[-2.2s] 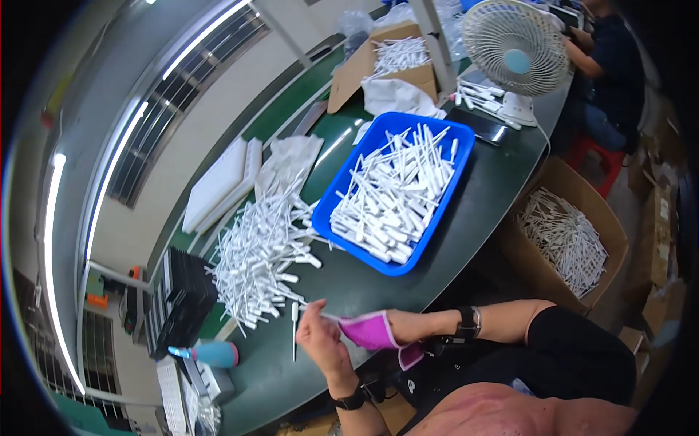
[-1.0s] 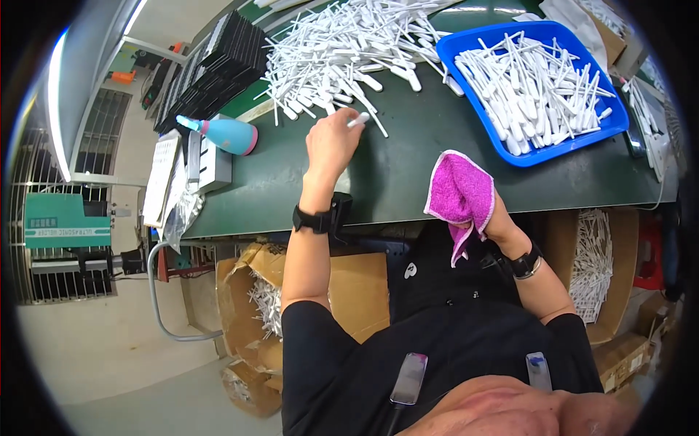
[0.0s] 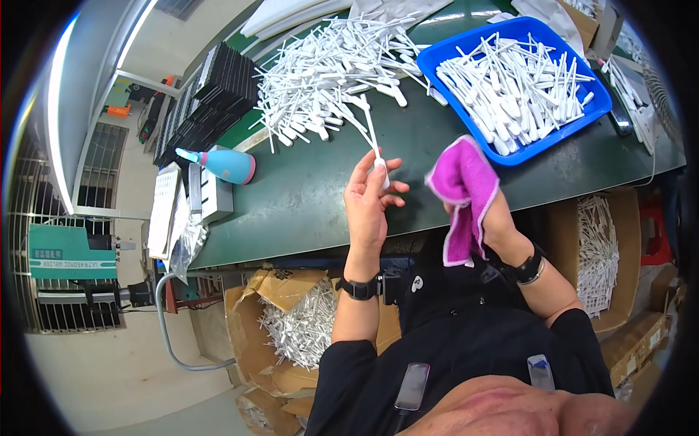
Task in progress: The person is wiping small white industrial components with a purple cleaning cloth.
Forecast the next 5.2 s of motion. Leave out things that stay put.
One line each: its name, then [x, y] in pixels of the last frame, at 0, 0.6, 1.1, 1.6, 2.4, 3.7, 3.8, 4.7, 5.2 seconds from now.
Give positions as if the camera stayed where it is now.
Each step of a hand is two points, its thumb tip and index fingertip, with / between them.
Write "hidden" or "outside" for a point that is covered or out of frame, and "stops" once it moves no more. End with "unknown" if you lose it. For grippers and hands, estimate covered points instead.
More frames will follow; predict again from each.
purple cleaning cloth: [464, 191] [439, 169] [438, 211] [451, 211] [448, 206] [451, 203] [452, 202] [476, 181] [438, 205]
white plastic stick component: [375, 144] [450, 218] [410, 164] hidden hidden hidden hidden hidden hidden
white plastic stick component: hidden hidden hidden hidden [345, 171] [371, 138] [370, 138] [448, 229] [422, 159]
left hand: [379, 167]/[383, 154] [454, 215]/[459, 229] [399, 149]/[415, 159] [446, 63]/[455, 73] [335, 131]/[339, 125] [374, 158]/[378, 146] [375, 158]/[380, 146] [455, 221]/[459, 232] [419, 162]/[421, 165]
right hand: [466, 171]/[449, 154] [449, 168]/[438, 158] [429, 207]/[415, 182] [448, 200]/[433, 178] [453, 188]/[438, 173] [460, 184]/[445, 169] [462, 182]/[447, 168] [487, 143]/[472, 143] [421, 212]/[412, 178]

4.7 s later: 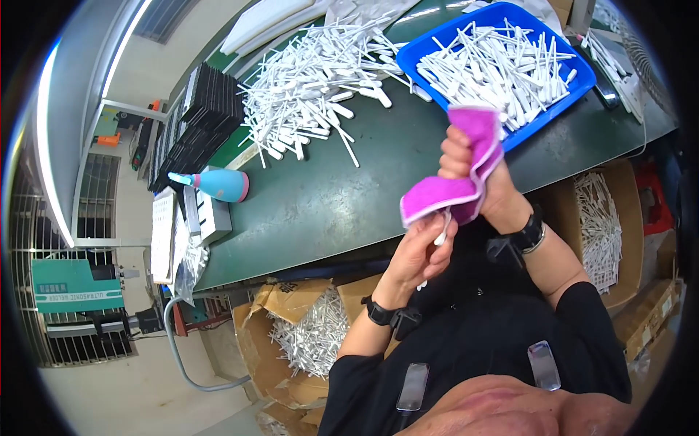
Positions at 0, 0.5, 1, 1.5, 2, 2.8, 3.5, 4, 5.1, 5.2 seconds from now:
purple cleaning cloth: [467, 174] [432, 203] [437, 209] [465, 184] [467, 185] [467, 184] [469, 184] [469, 184] [465, 178] [432, 176]
white plastic stick component: [444, 226] [411, 159] [413, 162] [435, 101] hidden hidden hidden hidden hidden hidden
white plastic stick component: hidden hidden hidden hidden [341, 114] [359, 144] [383, 144] [367, 141] [456, 219] [440, 114]
left hand: [451, 217]/[457, 227] [408, 163]/[410, 166] [421, 153]/[426, 160] [406, 53]/[424, 74] [343, 99]/[335, 112] [355, 153]/[350, 145] [380, 166]/[365, 144] [376, 169]/[367, 149] [449, 207]/[461, 220] [445, 191]/[453, 203]
right hand: [474, 135]/[459, 137] [416, 212]/[404, 179] [427, 199]/[419, 185] [458, 160]/[442, 144] [474, 159]/[447, 160] [472, 157]/[449, 160] [472, 157]/[450, 156] [472, 157]/[450, 156] [474, 137]/[456, 134] [443, 152]/[435, 142]

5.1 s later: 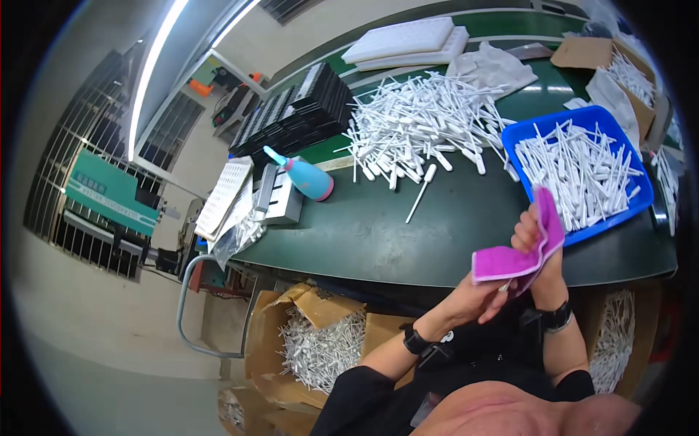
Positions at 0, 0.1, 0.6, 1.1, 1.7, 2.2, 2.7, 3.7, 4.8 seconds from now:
purple cleaning cloth: [526, 253] [498, 243] [490, 273] [505, 263] [506, 262] [508, 261] [508, 260] [532, 241] [510, 231]
white plastic stick component: [507, 284] [523, 193] [472, 213] [537, 146] hidden hidden hidden hidden hidden
white plastic stick component: [422, 192] [422, 192] [422, 192] [422, 192] [442, 171] [437, 191] [432, 196] [515, 280] [513, 262]
left hand: [504, 273]/[509, 288] [504, 260]/[506, 272] [460, 183]/[475, 198] [541, 129]/[542, 149] [446, 181]/[439, 180] [437, 205]/[433, 190] [427, 217]/[424, 205] [505, 287]/[514, 286] [511, 276]/[508, 274]
right hand: [544, 222]/[532, 215] [514, 226]/[510, 215] [481, 273]/[482, 244] [499, 260]/[504, 229] [509, 249]/[506, 225] [513, 248]/[510, 224] [515, 247]/[512, 224] [547, 199]/[547, 214] [535, 231]/[520, 213]

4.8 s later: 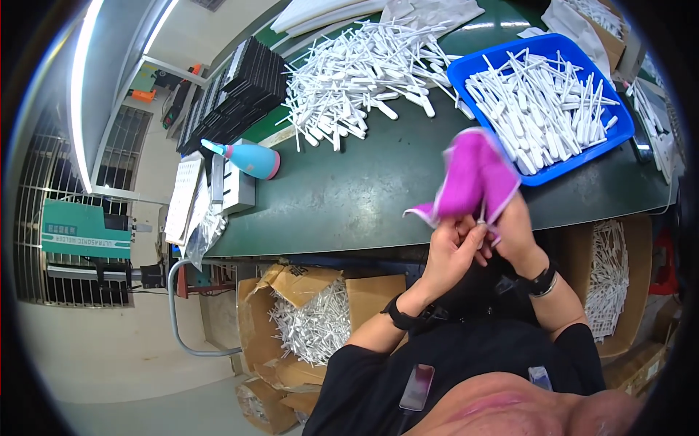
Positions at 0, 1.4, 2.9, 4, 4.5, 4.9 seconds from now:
purple cleaning cloth: [474, 180] [463, 226] hidden [448, 185] [433, 218] [433, 215]
white plastic stick component: [482, 214] [485, 88] hidden hidden hidden hidden
white plastic stick component: hidden hidden [383, 161] [437, 224] [434, 198] [414, 182]
left hand: [482, 228]/[478, 227] [482, 72]/[489, 83] [389, 182]/[398, 169] [450, 225]/[452, 232] [419, 183]/[427, 187] [420, 187]/[418, 183]
right hand: [503, 177]/[483, 158] [471, 209]/[453, 194] unknown

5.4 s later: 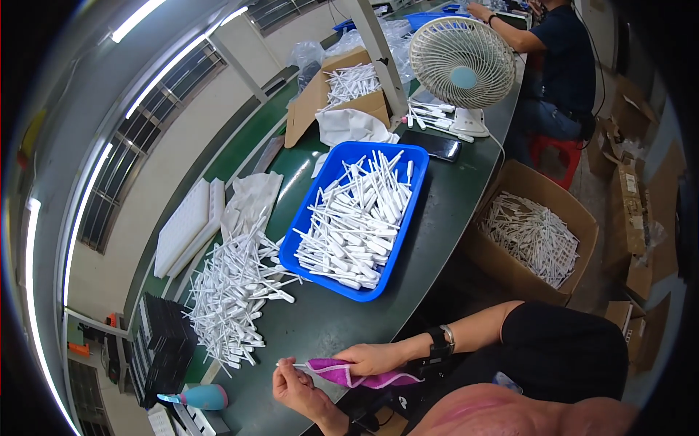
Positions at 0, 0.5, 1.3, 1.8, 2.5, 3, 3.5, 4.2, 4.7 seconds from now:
purple cleaning cloth: [347, 373] [356, 364] [362, 342] [369, 334] [369, 335] [366, 337] [358, 318] [352, 362] [375, 339]
white plastic stick component: [299, 365] [285, 288] hidden hidden hidden hidden hidden hidden hidden
white plastic stick component: hidden hidden [310, 325] [345, 363] [282, 369] [282, 374] [386, 347] [302, 349] [308, 261]
left hand: [278, 361]/[292, 365] [233, 268]/[247, 270] [302, 338]/[288, 322] [318, 368]/[318, 356] [294, 383]/[300, 374] [293, 390]/[302, 382] [384, 356]/[400, 360] [310, 339]/[323, 343] [290, 251]/[308, 250]
right hand: [340, 371]/[335, 374] [346, 355]/[339, 360] [353, 336]/[333, 325] [356, 311]/[362, 326] [359, 312]/[368, 322] [357, 314]/[360, 327] [351, 300]/[341, 317] [345, 361]/[338, 367] [367, 322]/[358, 339]

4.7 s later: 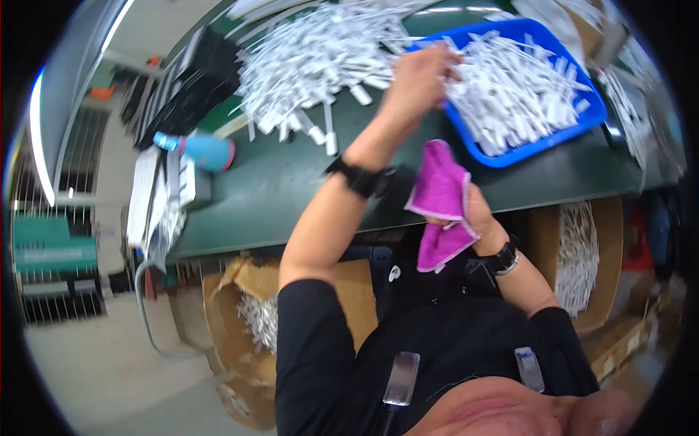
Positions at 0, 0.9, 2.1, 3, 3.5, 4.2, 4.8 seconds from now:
purple cleaning cloth: [441, 202] [442, 201] [444, 150] [418, 209] [446, 197] [443, 193] [451, 194]
white plastic stick component: [329, 128] [306, 151] [443, 207] [384, 152] [448, 90] hidden hidden
white plastic stick component: hidden [307, 125] [307, 125] [307, 125] [307, 125] [308, 128] [355, 145]
left hand: [447, 49]/[460, 65] [322, 170]/[317, 177] [431, 210]/[434, 217] [361, 117]/[381, 129] [404, 32]/[421, 50] [322, 140]/[307, 157] [342, 166]/[363, 159]
right hand: [449, 180]/[426, 188] [455, 169]/[438, 191] [467, 123]/[440, 113] [418, 199]/[400, 191] [455, 182]/[438, 159] [448, 181]/[430, 160] [459, 177]/[440, 157]

